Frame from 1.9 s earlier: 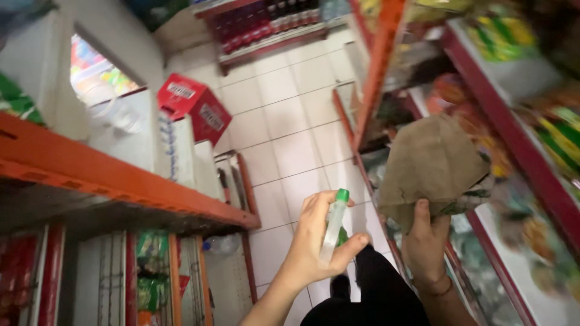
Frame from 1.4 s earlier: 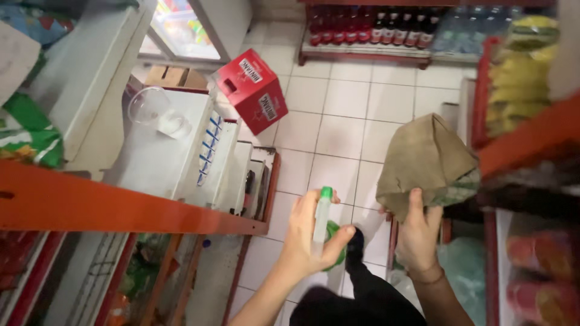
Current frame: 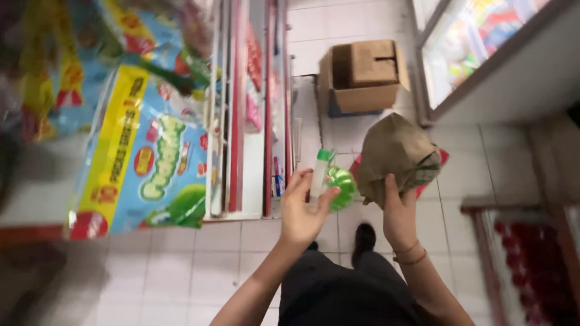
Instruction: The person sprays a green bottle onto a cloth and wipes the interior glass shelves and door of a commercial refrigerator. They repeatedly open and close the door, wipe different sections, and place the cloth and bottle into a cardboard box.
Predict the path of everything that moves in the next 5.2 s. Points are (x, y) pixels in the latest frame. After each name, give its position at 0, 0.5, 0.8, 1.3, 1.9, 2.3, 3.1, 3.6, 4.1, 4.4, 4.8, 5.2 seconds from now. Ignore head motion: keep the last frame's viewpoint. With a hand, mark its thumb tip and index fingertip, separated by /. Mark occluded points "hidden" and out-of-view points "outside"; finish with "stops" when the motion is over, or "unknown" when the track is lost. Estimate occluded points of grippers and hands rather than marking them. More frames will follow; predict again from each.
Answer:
green spray bottle: (333, 184) (279, 136) (258, 139) (259, 149) (263, 126) (306, 111) (370, 82) (338, 94) (333, 123) (327, 137) (324, 155) (329, 145)
olive-brown cloth: (394, 156) (321, 111) (294, 117) (293, 118) (317, 114) (356, 106) (414, 89) (380, 91) (370, 118) (362, 136) (361, 156) (366, 147)
grey-green patterned rag: (424, 170) (347, 101) (318, 107) (315, 108) (339, 106) (382, 103) (432, 104) (386, 105) (375, 129) (367, 146) (365, 165) (371, 156)
open cardboard box with Orange Water carton inside: (362, 77) (362, 77) (362, 77) (362, 77) (362, 77) (362, 77) (362, 77) (362, 77) (328, 73) (321, 88) (322, 97) (329, 93)
left hand: (337, 187)/(325, 176) (297, 181)/(294, 155) (281, 175)/(278, 153) (281, 192)/(275, 168) (284, 160)/(273, 137) (321, 147)/(314, 127) (372, 94)/(370, 83) (351, 99)/(354, 84) (301, 112)/(287, 104) (296, 112)/(286, 107) (283, 120)/(280, 120) (286, 119)/(283, 121)
right hand: (390, 177)/(388, 165) (336, 118)/(327, 119) (309, 125)/(302, 123) (309, 125)/(306, 109) (331, 122)/(328, 107) (370, 120)/(367, 107) (411, 104)/(410, 97) (352, 106)/(360, 105) (348, 130)/(350, 132) (343, 145)/(346, 147) (340, 164)/(343, 166) (345, 155)/(352, 154)

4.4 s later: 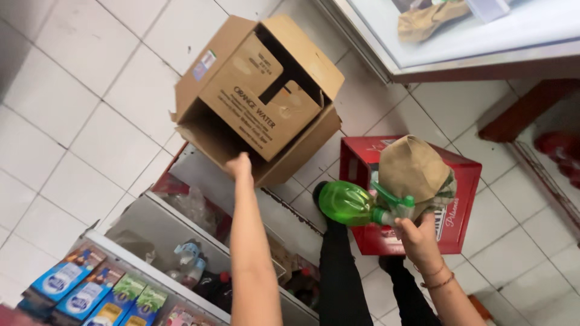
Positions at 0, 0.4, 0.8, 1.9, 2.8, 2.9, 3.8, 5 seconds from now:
green spray bottle: (355, 205) (365, 218) (372, 220) outside outside outside outside outside
olive-brown cloth: (412, 168) (418, 186) (441, 195) outside outside outside outside outside
grey-green patterned rag: (442, 197) (447, 214) (466, 216) hidden outside outside outside outside
open cardboard box with Orange Water carton inside: (258, 101) (264, 100) (283, 108) (440, 291) (492, 229) (534, 222) outside outside
left hand: (248, 150)/(225, 151) (239, 166)/(234, 168) (250, 181)/(248, 184) outside (384, 262)/(376, 266) (421, 257)/(418, 259) (477, 183)/(456, 201) (493, 158)/(489, 168)
right hand: (401, 218)/(403, 208) (410, 235)/(410, 226) (421, 236)/(421, 215) outside outside outside outside outside

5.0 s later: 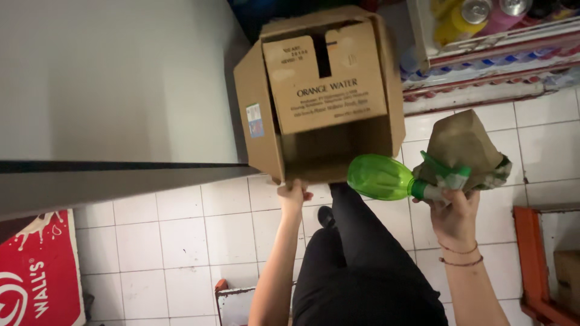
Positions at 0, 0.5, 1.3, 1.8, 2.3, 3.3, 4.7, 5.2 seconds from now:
green spray bottle: (390, 179) (397, 176) (361, 154) (370, 155) (346, 144) (322, 175) outside outside
olive-brown cloth: (462, 147) (482, 140) (433, 104) (437, 98) (405, 81) (262, 109) (262, 109) hidden
grey-green patterned rag: (498, 172) (519, 163) (466, 123) (455, 105) (445, 89) (343, 95) hidden hidden
open cardboard box with Orange Water carton inside: (322, 98) (321, 108) (302, 100) (310, 119) (310, 118) (303, 106) stops
left hand: (297, 181)/(303, 185) (299, 197)/(304, 198) (285, 174)/(289, 177) (308, 208)/(314, 205) (326, 178)/(300, 173) (329, 168)/(317, 160) outside unknown
right hand: (446, 189)/(444, 160) (455, 183)/(453, 149) (415, 149)/(411, 131) (421, 141)/(419, 124) (392, 126)/(396, 109) (351, 103)/(358, 79) outside outside

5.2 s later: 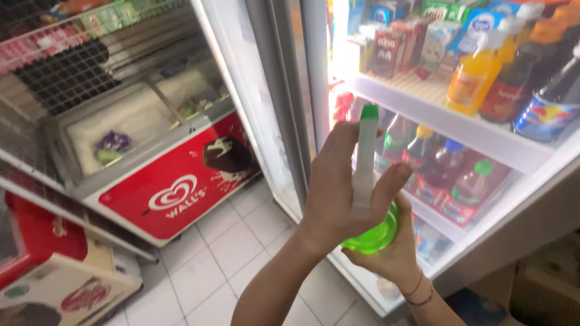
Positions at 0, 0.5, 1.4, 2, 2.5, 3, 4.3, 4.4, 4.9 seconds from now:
green spray bottle: (370, 217) (306, 88) (291, 119) (299, 172) (305, 208) (289, 211) (210, 122) (204, 108) (184, 60)
left hand: (405, 171)/(378, 134) outside/(309, 6) (289, 65)/(311, 55) (302, 135)/(326, 131) (319, 172)/(331, 179) (296, 173)/(308, 183) (202, 91)/(223, 85) (196, 76)/(221, 67) (152, 7)/(193, 17)
right hand: (344, 249)/(387, 189) (297, 130)/(339, 73) (283, 152)/(330, 131) (288, 197)/(329, 187) (285, 228)/(325, 222) (272, 236)/(305, 218) (206, 150)/(236, 132) (203, 134)/(233, 116) (191, 100)/(216, 71)

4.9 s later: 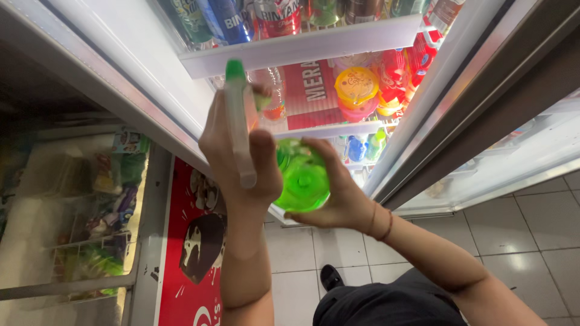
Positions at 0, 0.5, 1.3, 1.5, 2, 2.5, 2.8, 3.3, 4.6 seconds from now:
green spray bottle: (292, 174) (368, 222) (572, 238) outside outside outside outside outside outside
olive-brown cloth: hidden hidden hidden hidden (552, 76) (552, 76) (552, 76) (552, 76) outside
left hand: (259, 133)/(261, 86) (378, 184)/(361, 171) outside outside outside outside outside outside outside
right hand: (292, 217)/(307, 141) (353, 257)/(368, 203) (511, 269)/(545, 229) outside outside outside outside outside outside

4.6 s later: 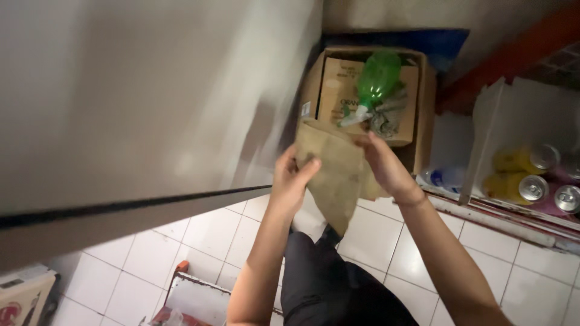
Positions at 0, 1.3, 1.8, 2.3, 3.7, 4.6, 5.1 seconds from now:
olive-brown cloth: (333, 170) outside (15, 16) outside outside (220, 158) (144, 61)
left hand: (318, 163)/(314, 143) outside outside outside unknown
right hand: (369, 134)/(347, 138) (80, 231)/(77, 219) (15, 202)/(15, 183) outside outside (125, 262)/(101, 264) (119, 152)/(116, 147)

